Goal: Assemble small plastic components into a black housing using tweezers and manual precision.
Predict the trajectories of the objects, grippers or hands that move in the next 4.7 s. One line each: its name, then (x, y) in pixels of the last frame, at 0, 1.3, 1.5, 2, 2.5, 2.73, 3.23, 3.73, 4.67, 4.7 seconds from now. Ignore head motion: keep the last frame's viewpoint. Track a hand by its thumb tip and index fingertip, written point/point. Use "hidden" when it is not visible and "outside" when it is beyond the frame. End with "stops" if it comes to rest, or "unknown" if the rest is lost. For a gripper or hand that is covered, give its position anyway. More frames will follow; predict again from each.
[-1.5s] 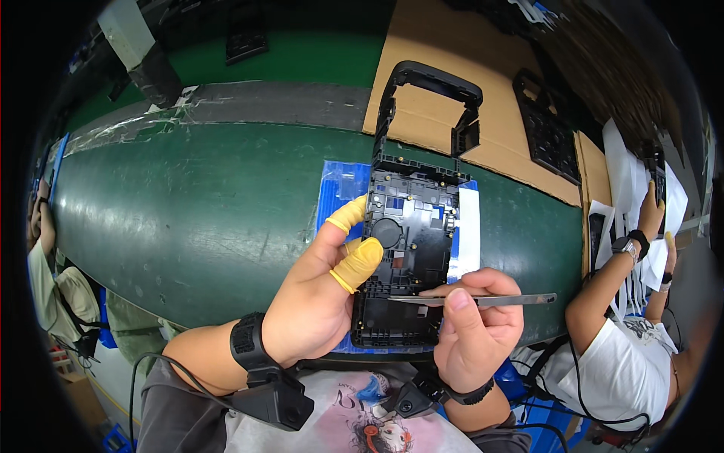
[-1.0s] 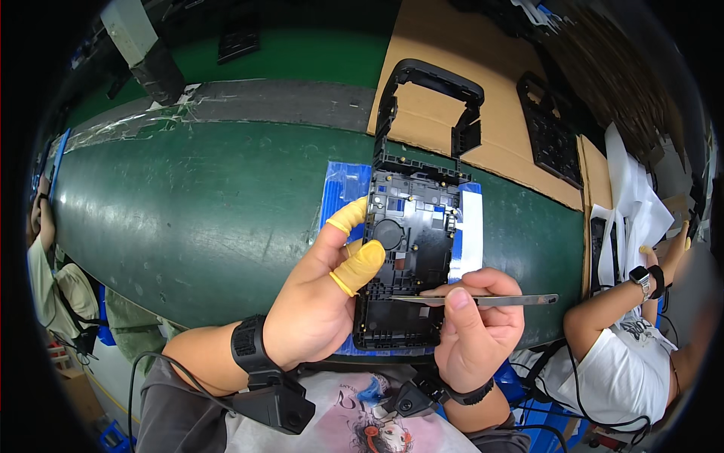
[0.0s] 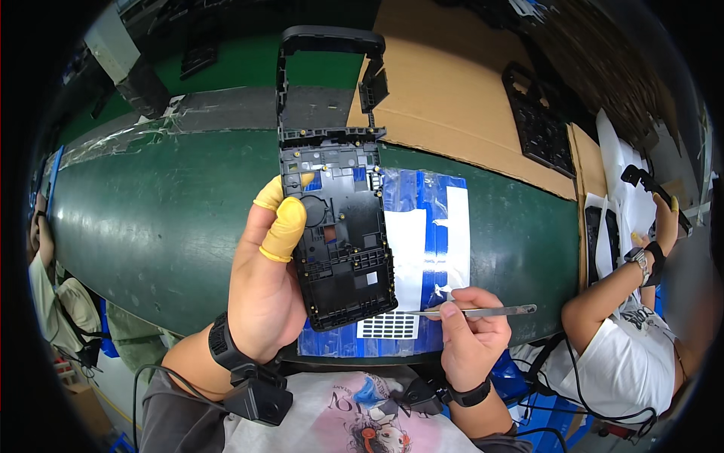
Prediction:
metal tweezers: (469, 313) (443, 273) (444, 274) (525, 310) (516, 315) (502, 308) (515, 314) (506, 310) (505, 318) (506, 319)
black plastic housing: (335, 198) (287, 222) (291, 226) (377, 195) outside outside outside outside hidden hidden
black plastic housing: hidden hidden hidden (485, 99) (485, 99) (485, 99) (485, 99) (485, 99) (411, 78) (416, 75)
left hand: (287, 196)/(314, 168) (336, 234)/(358, 215) (336, 234)/(358, 215) (350, 239)/(351, 182) (430, 43)/(423, 27) (356, 101)/(393, 59) unknown
right hand: (448, 307)/(459, 291) (423, 266)/(441, 240) (424, 272)/(442, 243) (521, 303)/(532, 288) (503, 304)/(515, 293) (486, 301)/(498, 286) (502, 302)/(514, 292) (495, 302)/(506, 289) (494, 308)/(497, 303) (495, 307)/(498, 302)

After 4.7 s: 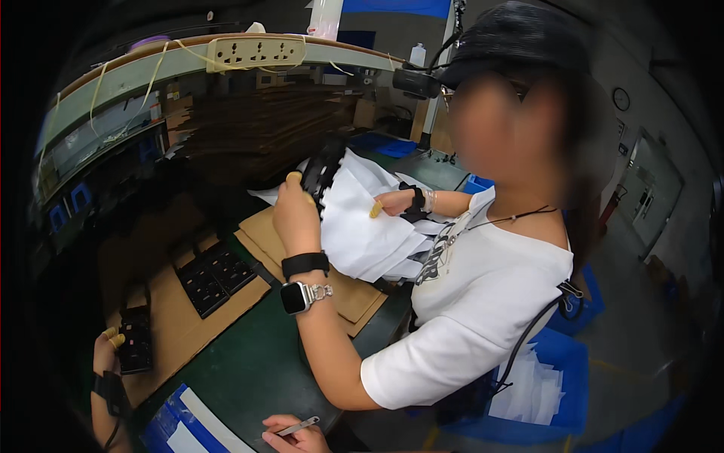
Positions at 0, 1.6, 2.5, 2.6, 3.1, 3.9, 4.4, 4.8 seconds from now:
metal tweezers: (290, 430) outside outside outside outside outside outside outside
black plastic housing: (136, 331) outside outside outside outside outside outside outside
left hand: (121, 338)/(124, 329) outside outside/(153, 451) outside outside outside unknown
right hand: (266, 435)/(269, 429) outside/(248, 447) outside outside outside outside outside/(237, 452) outside/(237, 452)

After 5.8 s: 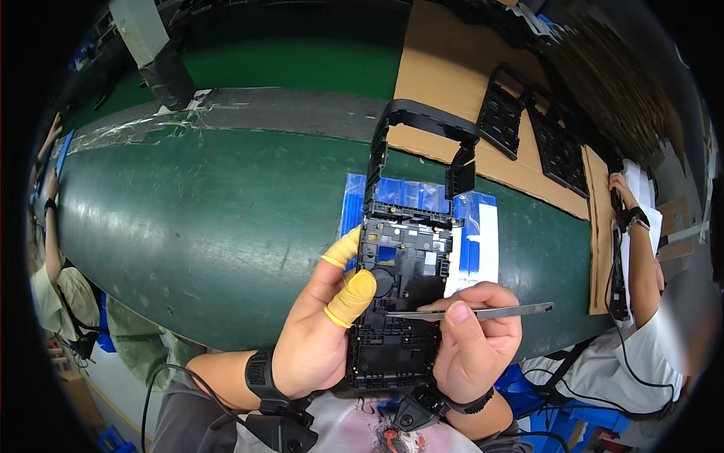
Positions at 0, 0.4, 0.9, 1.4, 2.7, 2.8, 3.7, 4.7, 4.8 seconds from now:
metal tweezers: (471, 314) (469, 312) (521, 314) (545, 333) hidden hidden (505, 336) (486, 325) (483, 327)
black plastic housing: (402, 258) (400, 257) (397, 257) (331, 66) hidden hidden (244, 42) stops
black plastic housing: (501, 112) (501, 112) (501, 112) (501, 112) (420, 190) (421, 229) (396, 232) (422, 249) (423, 248)
right hand: (457, 305)/(468, 290) (452, 310)/(466, 292) (521, 308)/(527, 292) (537, 322)/(549, 316) unknown

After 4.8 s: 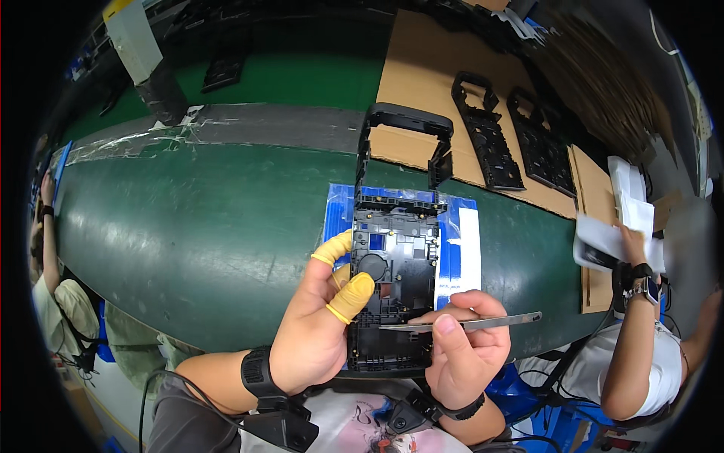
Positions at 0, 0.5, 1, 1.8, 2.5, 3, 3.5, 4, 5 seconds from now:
metal tweezers: (462, 325) (455, 320) (472, 325) (482, 335) (474, 307) (454, 303) (454, 304) (511, 313) (535, 339)
black plastic housing: (396, 249) (385, 245) (383, 244) (364, 237) (388, 256) (392, 252) (389, 253) (382, 250) (331, 51)
left hand: (367, 274)/(362, 233) (360, 275)/(357, 234) (368, 327)/(344, 225) (307, 248)/(319, 216) (349, 268)/(357, 240) (354, 272)/(363, 241) (354, 275)/(358, 242) (365, 297)/(351, 235) (479, 133)/(443, 126)
right hand: (443, 321)/(458, 296) (438, 316)/(455, 291) (459, 321)/(478, 292) (462, 330)/(474, 315) (462, 306)/(475, 277) (440, 295)/(456, 273) (437, 294)/(453, 272) (508, 307)/(520, 286) (530, 326)/(542, 319)

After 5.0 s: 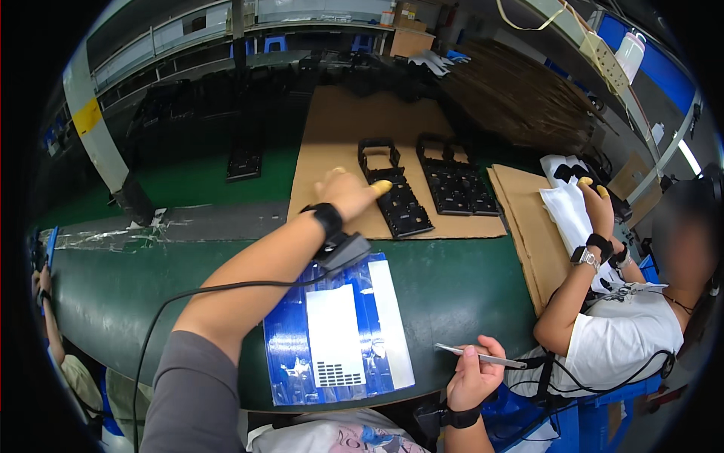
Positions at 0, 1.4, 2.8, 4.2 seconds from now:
metal tweezers: (481, 357) (397, 363) (366, 361) (363, 349)
black plastic housing: (396, 193) (268, 304) (302, 314) (302, 324)
left hand: (383, 187)/(353, 189) (248, 318)/(245, 284) (301, 371)/(275, 295) (269, 327)/(284, 302)
right hand: (470, 347)/(483, 337) (382, 362)/(393, 345) (354, 361)/(367, 338) (345, 349)/(356, 325)

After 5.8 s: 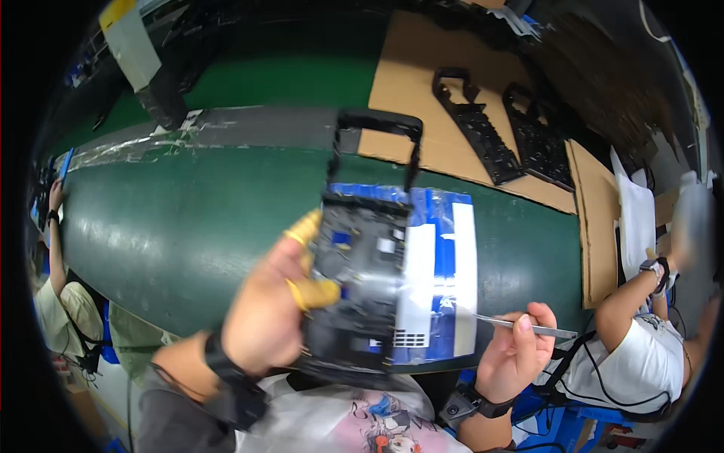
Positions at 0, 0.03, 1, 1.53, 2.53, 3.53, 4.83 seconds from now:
metal tweezers: (525, 327) (530, 328) (519, 339) (466, 333) (446, 325) (448, 320) (469, 317)
black plastic housing: (362, 255) (351, 242) hidden hidden (264, 63) stops
black plastic housing: (478, 129) (478, 129) (417, 122) (353, 235) (380, 251) (372, 251) (373, 251)
left hand: (335, 270)/(336, 203) (324, 250)/(333, 190) (407, 104)/(413, 97) (296, 227)/(304, 188) (344, 261)/(345, 216) (360, 328)/(337, 216) (339, 260)/(344, 213)
right hand: (523, 319)/(534, 303) (529, 320)/(539, 306) (500, 328)/(513, 314) (446, 328)/(457, 311) (426, 325)/(436, 297) (427, 317)/(440, 290) (451, 317)/(472, 285)

